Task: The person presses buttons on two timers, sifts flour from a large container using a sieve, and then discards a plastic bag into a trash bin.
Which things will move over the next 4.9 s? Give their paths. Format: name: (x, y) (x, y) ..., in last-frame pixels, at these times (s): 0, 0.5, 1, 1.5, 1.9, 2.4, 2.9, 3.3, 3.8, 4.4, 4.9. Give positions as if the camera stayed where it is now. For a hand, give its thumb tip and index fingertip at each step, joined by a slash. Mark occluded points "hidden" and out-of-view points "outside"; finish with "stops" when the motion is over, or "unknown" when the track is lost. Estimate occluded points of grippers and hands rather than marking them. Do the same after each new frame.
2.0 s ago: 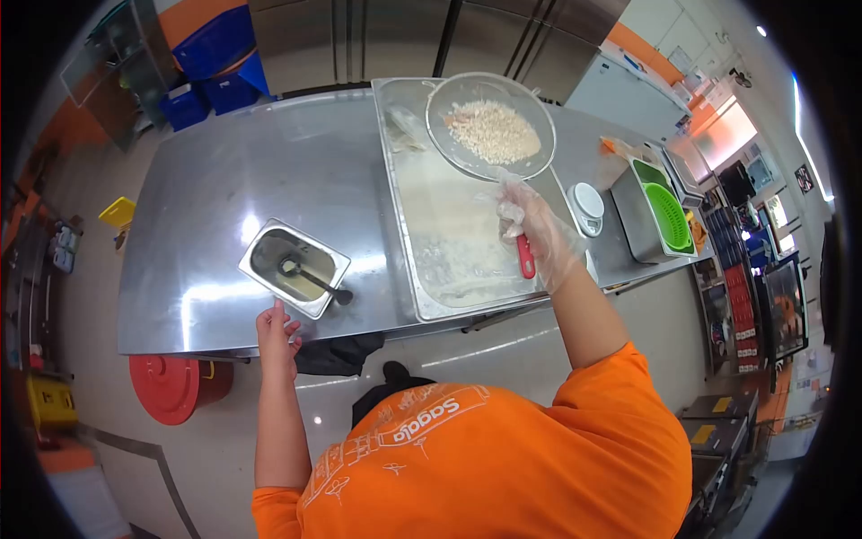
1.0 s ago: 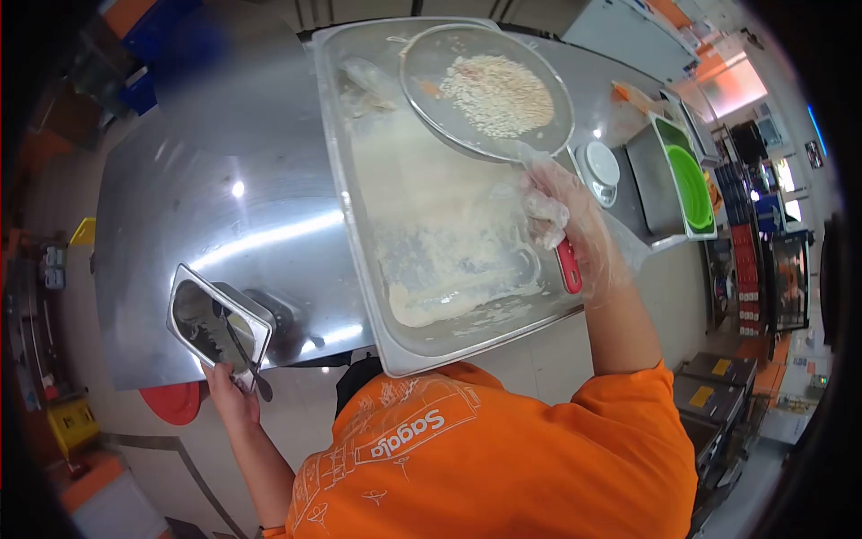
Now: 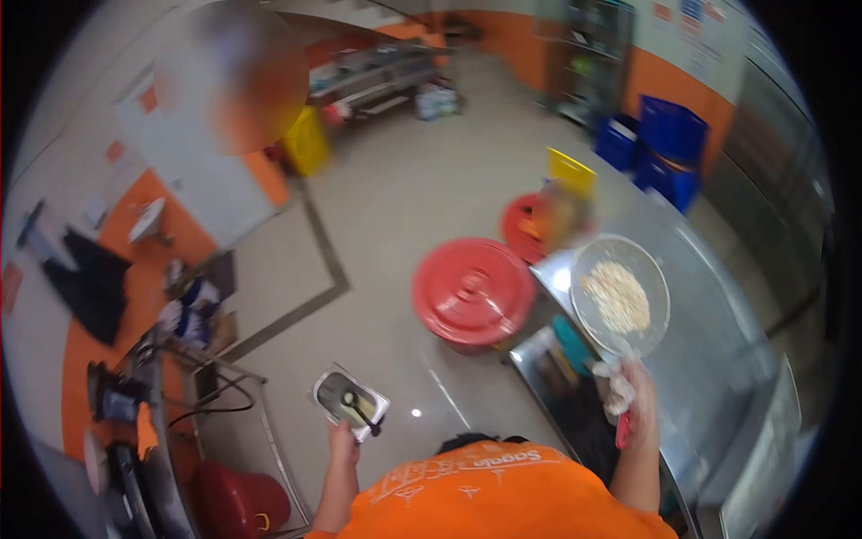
mesh sieve with red handle: (620, 296) (414, 161) (340, 139) (344, 99) (305, 92) (301, 88) (291, 83) (290, 79) (289, 102) stops
small steel pan with black spoon: (350, 403) (272, 344) (249, 265) (264, 153) (254, 137) (265, 96) (259, 94) (259, 90) (264, 98) stops
left hand: (349, 422)/(341, 406) (280, 361)/(269, 360) (249, 274)/(243, 273) (261, 163)/(261, 162) (250, 147)/(249, 148) (261, 103)/(260, 103) (257, 100)/(255, 102) (257, 96)/(254, 98) (262, 102)/(260, 105) stops
right hand: (636, 355)/(618, 365) (429, 181)/(427, 195) (351, 147)/(346, 155) (347, 108)/(345, 115) (312, 96)/(311, 100) (306, 89)/(305, 94) (297, 81)/(297, 88) (298, 76)/(297, 81) (294, 104)/(295, 106) stops

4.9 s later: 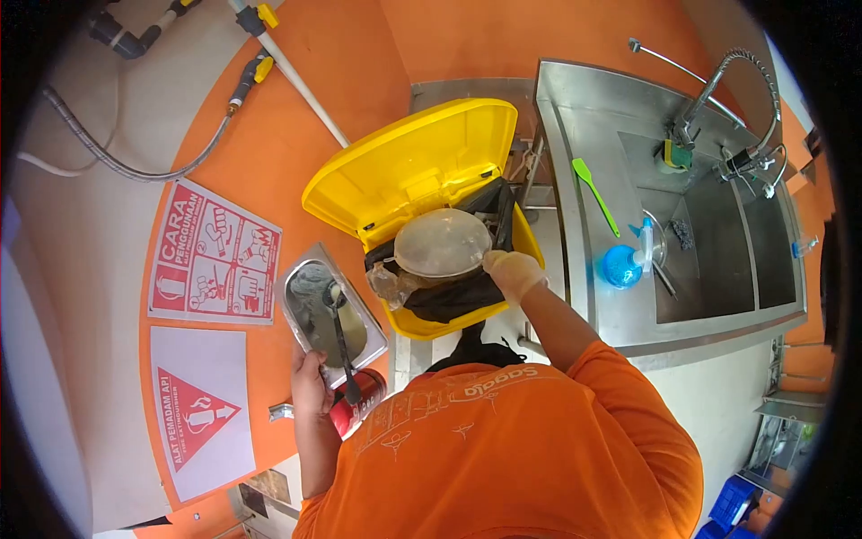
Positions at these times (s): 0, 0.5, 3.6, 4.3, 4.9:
mesh sieve with red handle: (443, 245) (459, 242) outside outside outside
small steel pan with black spoon: (330, 315) (336, 335) hidden hidden hidden
left hand: (317, 353)/(318, 334) (324, 375)/(326, 354) (741, 482)/(743, 476) outside outside
right hand: (499, 267)/(496, 263) (500, 269)/(496, 260) outside outside outside

